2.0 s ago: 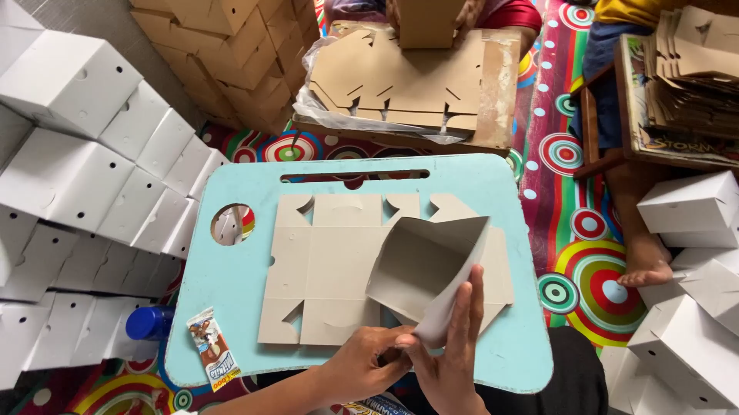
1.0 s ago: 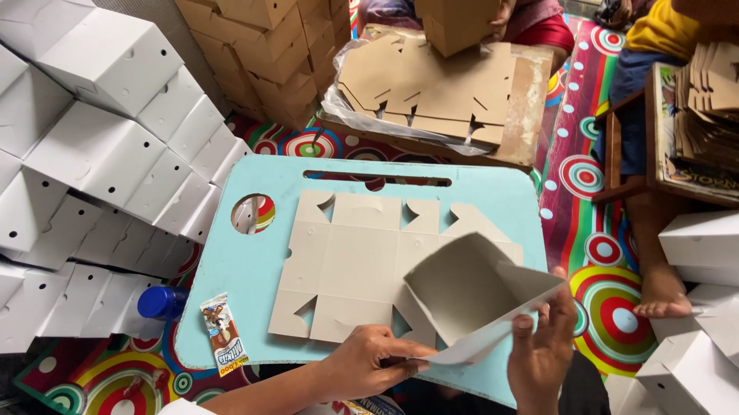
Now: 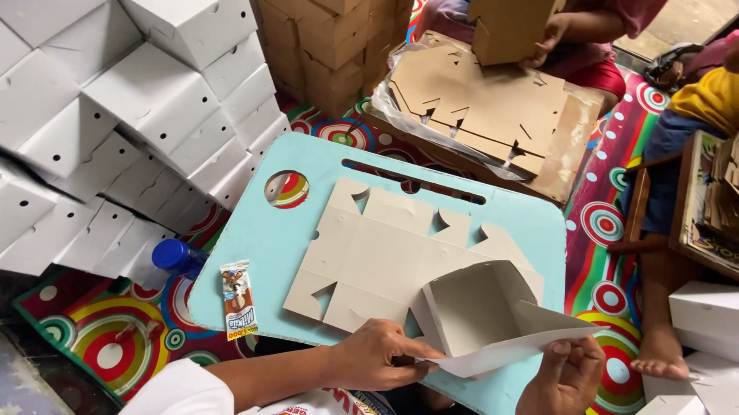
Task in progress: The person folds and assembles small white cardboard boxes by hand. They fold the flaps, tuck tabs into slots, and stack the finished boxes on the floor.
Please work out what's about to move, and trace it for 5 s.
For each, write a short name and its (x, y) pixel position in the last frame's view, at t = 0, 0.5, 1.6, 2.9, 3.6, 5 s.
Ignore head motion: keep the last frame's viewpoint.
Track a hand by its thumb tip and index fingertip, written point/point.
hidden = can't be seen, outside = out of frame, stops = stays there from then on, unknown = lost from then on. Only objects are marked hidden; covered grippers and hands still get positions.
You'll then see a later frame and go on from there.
white cardboard box with lid: (494, 319) (491, 317) (486, 311) (497, 319) (493, 316) (461, 296)
left hand: (429, 368)/(449, 362) (429, 366)/(447, 359) (427, 368)/(443, 359) (414, 357)/(432, 342) (412, 354)/(430, 339) (415, 325)/(432, 309)
right hand: (564, 342)/(576, 335) (560, 337)/(576, 324) (502, 338)/(561, 302) (483, 341)/(514, 312) (548, 342)/(606, 327) (495, 371)/(514, 347)

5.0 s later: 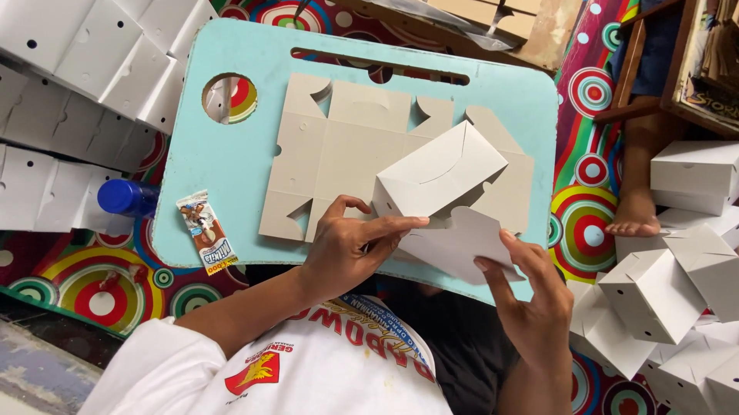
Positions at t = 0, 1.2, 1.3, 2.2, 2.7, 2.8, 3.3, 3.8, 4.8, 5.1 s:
white cardboard box with lid: (448, 196) (437, 196) (437, 196) (434, 184) (433, 192) (432, 192) (435, 209) (427, 205) (422, 218) (413, 218)
left hand: (401, 234)/(417, 216) (398, 229)/(414, 212) (399, 230)/(414, 213) (397, 224)/(417, 213) (394, 225)/(410, 213) (393, 227)/(407, 214) (394, 249)/(400, 227) (374, 239)/(366, 224) (380, 233)/(382, 203) (376, 230)/(379, 199)
right hand: (486, 264)/(505, 240) (438, 267)/(462, 215) (438, 265)/(454, 216) (445, 250)/(422, 219) (463, 274)/(515, 216) (467, 284)/(521, 223) (536, 273)/(554, 256) (533, 221)/(539, 202) (469, 215)/(466, 201) (440, 219)/(447, 185)

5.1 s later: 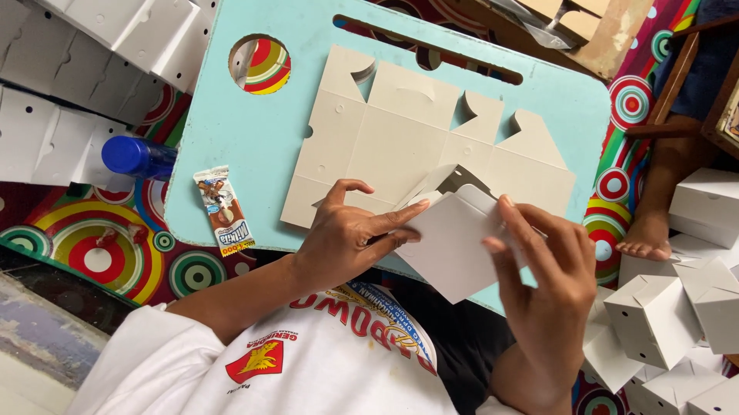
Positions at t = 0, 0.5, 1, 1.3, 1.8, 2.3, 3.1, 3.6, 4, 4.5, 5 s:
white cardboard box with lid: (456, 231) (439, 255) (444, 234) (451, 224) (462, 240) (458, 243) (461, 245) (462, 247) (469, 246) (469, 241) (475, 226)
left hand: (409, 233)/(422, 204) (420, 247)/(432, 203) (420, 235)/(427, 200) (411, 236)/(416, 210) (415, 253)/(423, 231) (414, 255)/(415, 237) (423, 261)/(424, 246) (420, 260)/(416, 235) (420, 260)/(423, 230) (408, 252)/(411, 226) (409, 246)/(408, 222)
right hand: (487, 237)/(504, 204) (473, 232)/(466, 199) (473, 211)/(440, 188) (458, 228)/(460, 197) (483, 252)/(468, 223) (447, 263)/(452, 224) (460, 281)/(455, 256) (492, 300)/(482, 279) (506, 298)/(504, 273) (505, 309)/(544, 260) (513, 279)/(546, 270)

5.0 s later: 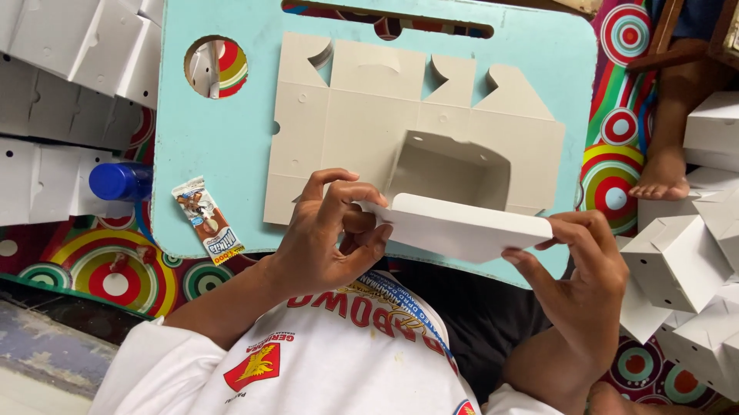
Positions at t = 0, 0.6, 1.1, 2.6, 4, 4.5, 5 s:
white cardboard box with lid: (455, 199) (446, 197) (447, 197) (462, 202) (455, 188) (455, 190) (451, 177)
left hand: (387, 232)/(379, 207) (399, 219)/(393, 181) (398, 202)/(401, 167) (402, 241)/(385, 166) (398, 238)/(391, 160) (397, 247)/(387, 164) (400, 246)/(379, 158)
right hand: (507, 248)/(539, 234) (501, 220)/(515, 169) (503, 202)/(520, 153) (506, 246)/(574, 223) (480, 220)/(537, 171) (486, 224)/(537, 178) (454, 206)/(492, 158)

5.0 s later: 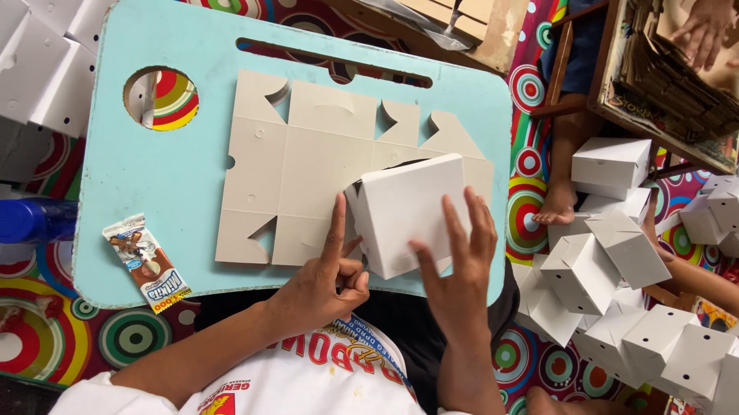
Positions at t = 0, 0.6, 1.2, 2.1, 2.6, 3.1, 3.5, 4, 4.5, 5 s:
white cardboard box with lid: (410, 214) (424, 213) (444, 217) (432, 244) (403, 257) (424, 259) (422, 263) (414, 263) (408, 271) (403, 277)
left hand: (364, 281)/(343, 198) (348, 256)/(323, 180) (366, 258)/(349, 183) (405, 296)/(427, 221) (384, 290)/(413, 235) (379, 284)/(417, 235) (385, 296)/(408, 232) (393, 306)/(408, 239) (388, 317)/(407, 253) (385, 322)/(402, 254)
right hand: (413, 241)/(445, 198) (403, 250)/(418, 203) (474, 262)/(480, 233) (442, 301)/(475, 241) (408, 314)/(418, 255) (455, 272)/(507, 257) (437, 287)/(488, 263) (455, 286)/(468, 232) (470, 275)/(459, 263) (475, 284)/(454, 251)

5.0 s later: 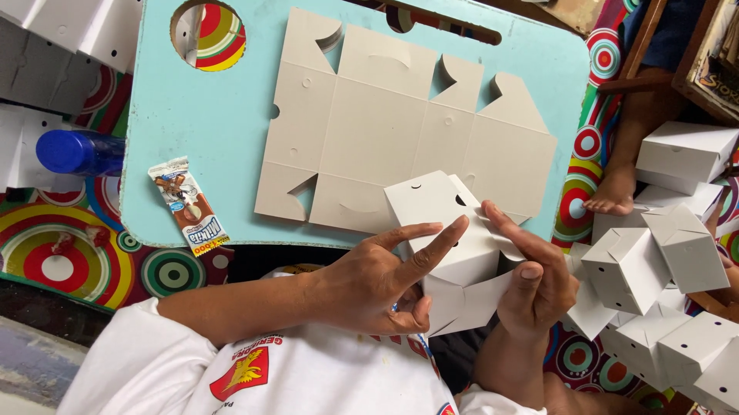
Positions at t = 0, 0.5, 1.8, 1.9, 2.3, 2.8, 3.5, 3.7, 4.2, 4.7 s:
white cardboard box with lid: (450, 251) (449, 251) (443, 286) (447, 289) (449, 204) (432, 191) (424, 185) (419, 180) (426, 184) (436, 190)
left hand: (423, 295)/(456, 228) (423, 298)/(453, 234) (412, 341)/(425, 239) (396, 307)/(426, 239) (369, 253)/(349, 158) (373, 212)/(344, 132) (343, 184)/(338, 106) (338, 185)/(339, 114) (360, 190)/(361, 129) (365, 192)/(366, 125)
right hand: (531, 269)/(508, 231) (513, 254)/(489, 227) (445, 216)/(443, 175) (435, 218)/(432, 178) (504, 210)/(511, 170) (487, 214)/(493, 172) (470, 224)/(472, 210) (464, 202)/(467, 189) (459, 206)/(479, 187) (475, 212)/(489, 201)

